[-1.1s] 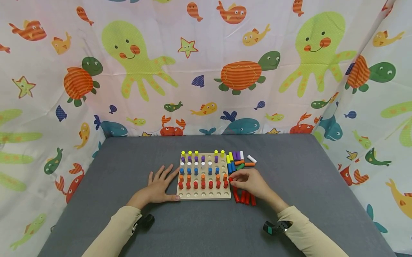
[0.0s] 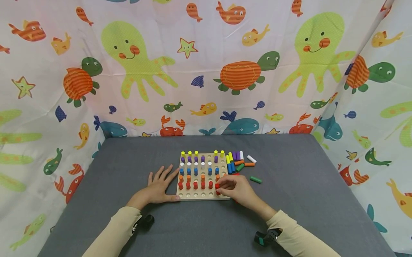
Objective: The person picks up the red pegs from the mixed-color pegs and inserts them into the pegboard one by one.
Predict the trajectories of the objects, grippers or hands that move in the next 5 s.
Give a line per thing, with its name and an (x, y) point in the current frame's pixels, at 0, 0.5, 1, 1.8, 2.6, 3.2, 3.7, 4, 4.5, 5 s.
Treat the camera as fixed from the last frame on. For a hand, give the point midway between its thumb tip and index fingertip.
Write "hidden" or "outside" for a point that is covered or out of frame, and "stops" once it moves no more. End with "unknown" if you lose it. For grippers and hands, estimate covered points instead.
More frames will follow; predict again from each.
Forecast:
red wooden peg: (218, 186) (219, 186) (223, 187) (211, 185) (188, 187) (180, 190) (180, 192) stops
right hand: (218, 186) (221, 186) (224, 186) (212, 186) (189, 186) (181, 189) (181, 191) (183, 191) (200, 189) (227, 173)

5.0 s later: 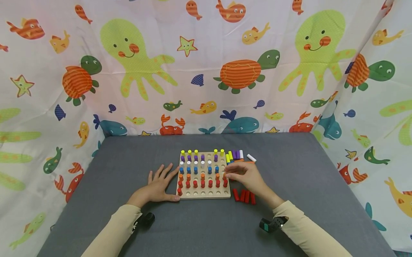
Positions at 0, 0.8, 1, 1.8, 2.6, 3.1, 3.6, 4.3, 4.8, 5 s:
red wooden peg: (235, 178) (234, 179) (234, 179) (234, 177) (227, 173) (219, 177) (209, 179) (196, 185) (189, 188) (188, 189)
right hand: (227, 172) (235, 178) (234, 179) (233, 178) (227, 174) (218, 178) (209, 181) (196, 185) (190, 189) (189, 189)

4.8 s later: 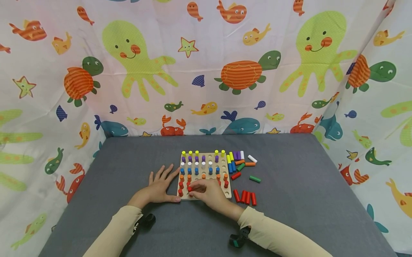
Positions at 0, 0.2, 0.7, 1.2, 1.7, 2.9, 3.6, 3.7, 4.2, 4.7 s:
right hand: (191, 190) (190, 190) (189, 190) (189, 190) (190, 190) (231, 171) (234, 177) stops

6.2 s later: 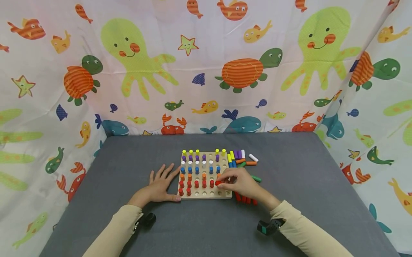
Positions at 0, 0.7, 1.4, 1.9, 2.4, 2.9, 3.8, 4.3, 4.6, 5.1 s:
red wooden peg: (219, 182) (208, 191) (199, 187) (197, 189) stops
right hand: (219, 183) (207, 192) (200, 189) (199, 189) (198, 190) (198, 190) (201, 189) (213, 189) (224, 184) (236, 186)

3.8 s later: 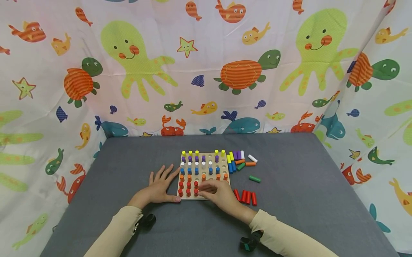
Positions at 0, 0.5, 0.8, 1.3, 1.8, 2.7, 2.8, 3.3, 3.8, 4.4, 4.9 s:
red wooden peg: (236, 194) (236, 194) (236, 194) (236, 194) (236, 194) (236, 191) (236, 190) (235, 187) (230, 183) (220, 185) (212, 186)
right hand: (200, 190) (212, 189) (223, 184) (235, 187) (236, 193) (237, 190) (237, 190) (235, 187) (231, 184) (221, 185) (212, 187)

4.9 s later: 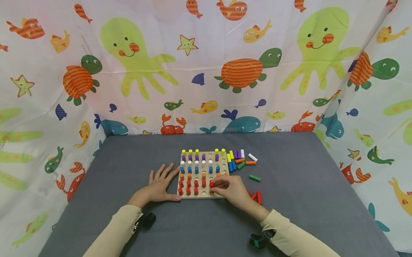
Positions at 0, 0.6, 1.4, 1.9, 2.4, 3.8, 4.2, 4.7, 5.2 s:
red wooden peg: (212, 185) (206, 187) (205, 189) stops
right hand: (212, 186) (207, 188) (205, 190) (205, 190) (209, 189) (243, 194) (242, 193) stops

